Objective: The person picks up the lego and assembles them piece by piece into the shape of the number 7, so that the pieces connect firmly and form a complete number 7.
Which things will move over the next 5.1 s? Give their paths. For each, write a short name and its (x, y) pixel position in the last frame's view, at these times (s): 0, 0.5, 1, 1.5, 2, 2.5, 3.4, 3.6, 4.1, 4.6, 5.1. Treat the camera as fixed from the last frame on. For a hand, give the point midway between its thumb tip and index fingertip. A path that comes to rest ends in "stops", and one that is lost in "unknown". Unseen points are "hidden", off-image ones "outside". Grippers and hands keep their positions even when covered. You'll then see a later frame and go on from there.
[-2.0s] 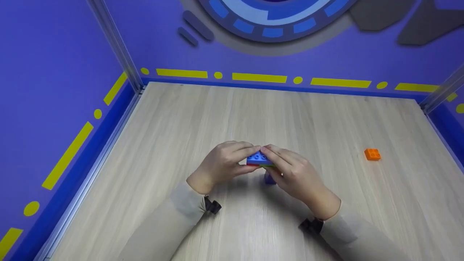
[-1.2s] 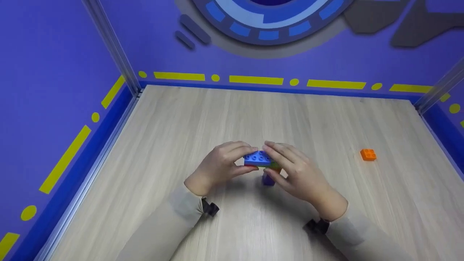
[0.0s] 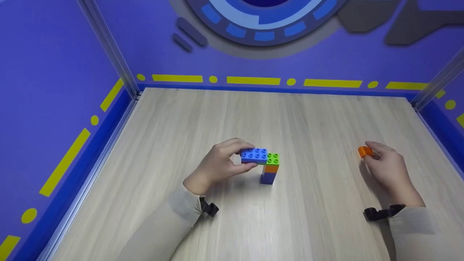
small orange square lego brick: (365, 152) (366, 152) (360, 149) (346, 142) (322, 137) (303, 137) (279, 156) (278, 156) (275, 155) stops
right hand: (367, 152) (368, 155) (361, 151) (348, 145) (324, 140) (306, 143) (283, 161) (281, 161) (278, 157) stops

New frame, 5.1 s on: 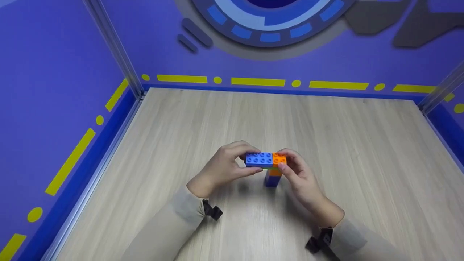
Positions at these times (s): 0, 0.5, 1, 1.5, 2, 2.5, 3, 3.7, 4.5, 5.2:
small orange square lego brick: (279, 159) (279, 159) (279, 159) (279, 159) (278, 149) (275, 141) (271, 140) (267, 141) (266, 147) (264, 150)
multicolored 7-shaped lego assembly: (270, 167) (270, 167) (269, 167) (270, 166) (271, 158) (271, 154) (269, 153) (265, 154) (264, 160) (263, 162)
left hand: (263, 165) (263, 165) (263, 165) (263, 163) (258, 151) (257, 146) (251, 145) (247, 145) (247, 151) (246, 153)
right hand: (280, 162) (280, 162) (280, 162) (280, 162) (283, 159) (279, 161) (275, 168) (270, 174) (268, 179) (268, 180)

